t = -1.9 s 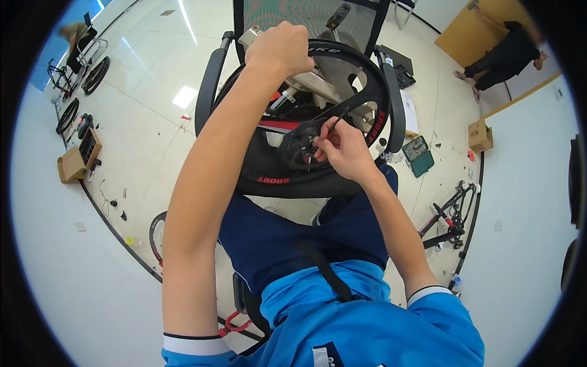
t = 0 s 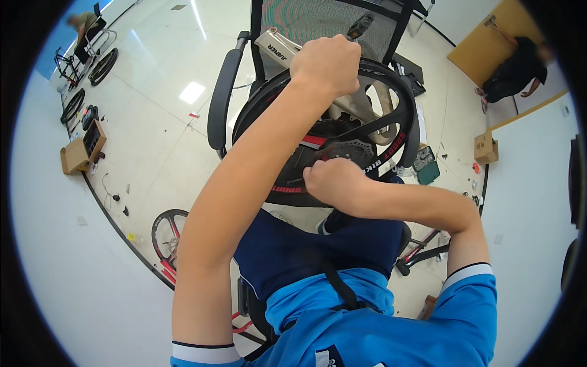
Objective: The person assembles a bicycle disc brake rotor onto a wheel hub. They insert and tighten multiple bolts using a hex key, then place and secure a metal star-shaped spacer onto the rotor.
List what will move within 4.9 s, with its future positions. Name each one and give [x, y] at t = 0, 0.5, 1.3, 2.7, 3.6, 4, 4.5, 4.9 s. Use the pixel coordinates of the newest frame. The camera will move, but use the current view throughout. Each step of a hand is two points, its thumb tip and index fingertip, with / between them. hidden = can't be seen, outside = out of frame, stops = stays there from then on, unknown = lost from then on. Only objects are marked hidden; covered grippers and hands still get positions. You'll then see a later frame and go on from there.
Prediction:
black hex key: [299, 180] [330, 165] [337, 163] [339, 181] [343, 170] [334, 179] [330, 178] [329, 175]
left hand: [344, 75]/[337, 64] [342, 74]/[334, 62] [332, 71]/[331, 62] [333, 69]/[320, 55] [330, 67]/[321, 52] [334, 70]/[321, 54] [328, 65]/[315, 50] [327, 64]/[314, 52]
right hand: [323, 186]/[322, 181] [337, 170]/[337, 163] [340, 165]/[342, 162] [342, 182]/[340, 182] [347, 172]/[348, 165] [336, 177]/[334, 170] stops

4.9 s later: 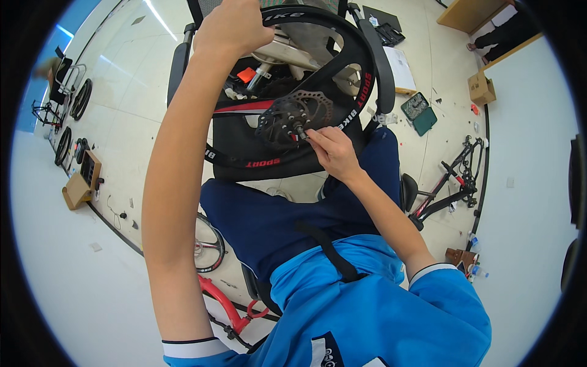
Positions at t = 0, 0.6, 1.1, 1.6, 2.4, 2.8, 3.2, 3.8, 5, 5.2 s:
left hand: [265, 24]/[251, 18] [264, 24]/[251, 19] [265, 25]/[250, 22] [263, 25]/[251, 16] [266, 31]/[256, 17] [268, 31]/[255, 24] [267, 32]/[254, 26] [239, 46]/[226, 48] [242, 46]/[227, 46] [246, 45]/[234, 43]
right hand: [312, 142]/[308, 131] [316, 138]/[309, 131] [310, 140]/[310, 133] [308, 139]/[316, 138] [306, 138]/[316, 140] [304, 135]/[315, 143] [304, 136]/[314, 142] [300, 147]/[317, 142] [297, 151]/[321, 148] [300, 150]/[324, 148]

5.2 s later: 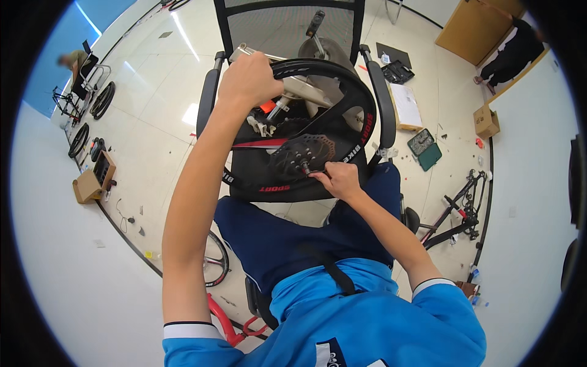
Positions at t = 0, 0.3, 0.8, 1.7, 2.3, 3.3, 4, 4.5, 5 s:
black hex key: [316, 172] [317, 172] [316, 174] [320, 171] [328, 165] [326, 162] [326, 169] [312, 172] [314, 170]
left hand: [272, 80]/[261, 77] [273, 77]/[261, 75] [274, 76]/[265, 72] [266, 79]/[251, 77] [266, 73]/[248, 74] [258, 77]/[242, 75] [265, 76]/[247, 77] [259, 80]/[244, 77] [261, 78]/[243, 75]
right hand: [310, 177]/[332, 177] [310, 175]/[331, 177] [306, 174]/[328, 180] [328, 162]/[331, 165] [350, 142]/[348, 150] [302, 162]/[333, 147] [354, 140]/[358, 154] [349, 137]/[342, 161] [352, 138]/[344, 159]

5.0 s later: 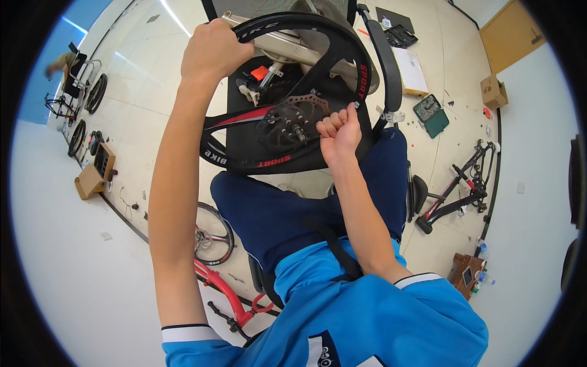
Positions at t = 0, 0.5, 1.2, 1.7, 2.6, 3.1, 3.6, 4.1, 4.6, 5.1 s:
black three-spoke bicycle wheel with brake rotor: [284, 106] [285, 107] [285, 108] [282, 110] [283, 110] [291, 119] [291, 109] [285, 107] stops
black hex key: [314, 138] [314, 138] [314, 138] [313, 138] [316, 139] [321, 138] [327, 138] [308, 141] stops
left hand: [246, 44]/[227, 43] [246, 43]/[228, 44] [247, 42]/[228, 44] [241, 48]/[224, 48] [243, 48]/[227, 51] [265, 50]/[251, 48] [255, 46]/[239, 42] [241, 45]/[227, 46] [243, 43]/[226, 43] [243, 42]/[225, 39]
right hand: [354, 102]/[346, 125] [355, 104]/[346, 126] [355, 110]/[344, 127] [355, 105]/[341, 121] [357, 106]/[344, 123] [335, 106]/[320, 133] [368, 98]/[360, 123] [347, 120]/[339, 136] [340, 129]/[338, 139] [333, 135]/[333, 141]

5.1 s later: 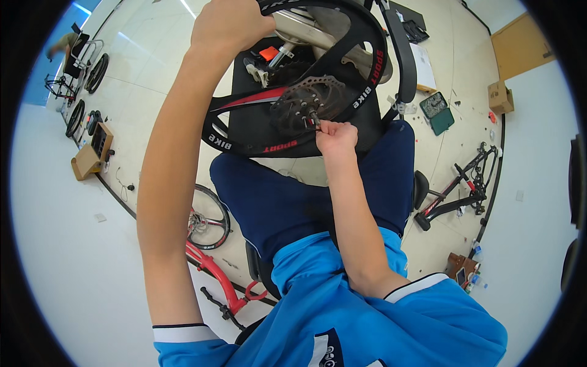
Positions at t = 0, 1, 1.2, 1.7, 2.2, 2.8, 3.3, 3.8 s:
black three-spoke bicycle wheel with brake rotor: [297, 90] [291, 90] [290, 91] [290, 89] [291, 90] [257, 70] [253, 69] [282, 75]
black hex key: [314, 128] [314, 127] [314, 129] [314, 125] [330, 125] [328, 149] [328, 154] [324, 115]
left hand: [257, 17]/[238, 14] [243, 25]/[227, 25] [244, 27]/[227, 27] [250, 24]/[233, 25] [249, 26]/[231, 27] [204, 24]/[179, 45] [165, 109]/[167, 131] [223, 133]/[228, 145]
right hand: [341, 123]/[341, 128] [359, 93]/[343, 112] [359, 93]/[341, 112] [349, 79]/[341, 110] [372, 89]/[364, 115] [357, 106]/[356, 129] [357, 107]/[357, 131] [355, 82]/[354, 104]

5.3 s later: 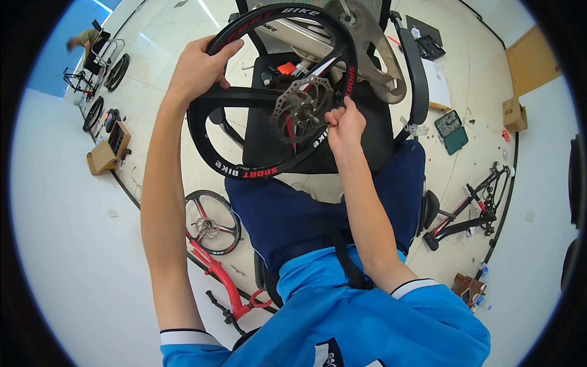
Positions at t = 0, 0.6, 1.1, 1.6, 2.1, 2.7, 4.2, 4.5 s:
black three-spoke bicycle wheel with brake rotor: [283, 99] [289, 105] [295, 109] [291, 110] [286, 107] [290, 114] [295, 120] [299, 121]
black hex key: [323, 125] [327, 130] [329, 134] [328, 135] [352, 130] [324, 141] [329, 144] [332, 144]
left hand: [243, 42]/[232, 55] [255, 51]/[242, 61] [261, 57]/[248, 66] [249, 61]/[237, 73] [241, 56]/[230, 72] [250, 65]/[237, 80] [256, 76]/[246, 91] [265, 79]/[254, 92]
right hand: [346, 96]/[348, 108] [347, 98]/[350, 108] [347, 109]/[350, 118] [346, 105]/[347, 117] [371, 90]/[375, 109] [342, 118]/[348, 136] [349, 116]/[354, 132] [353, 104]/[360, 124]

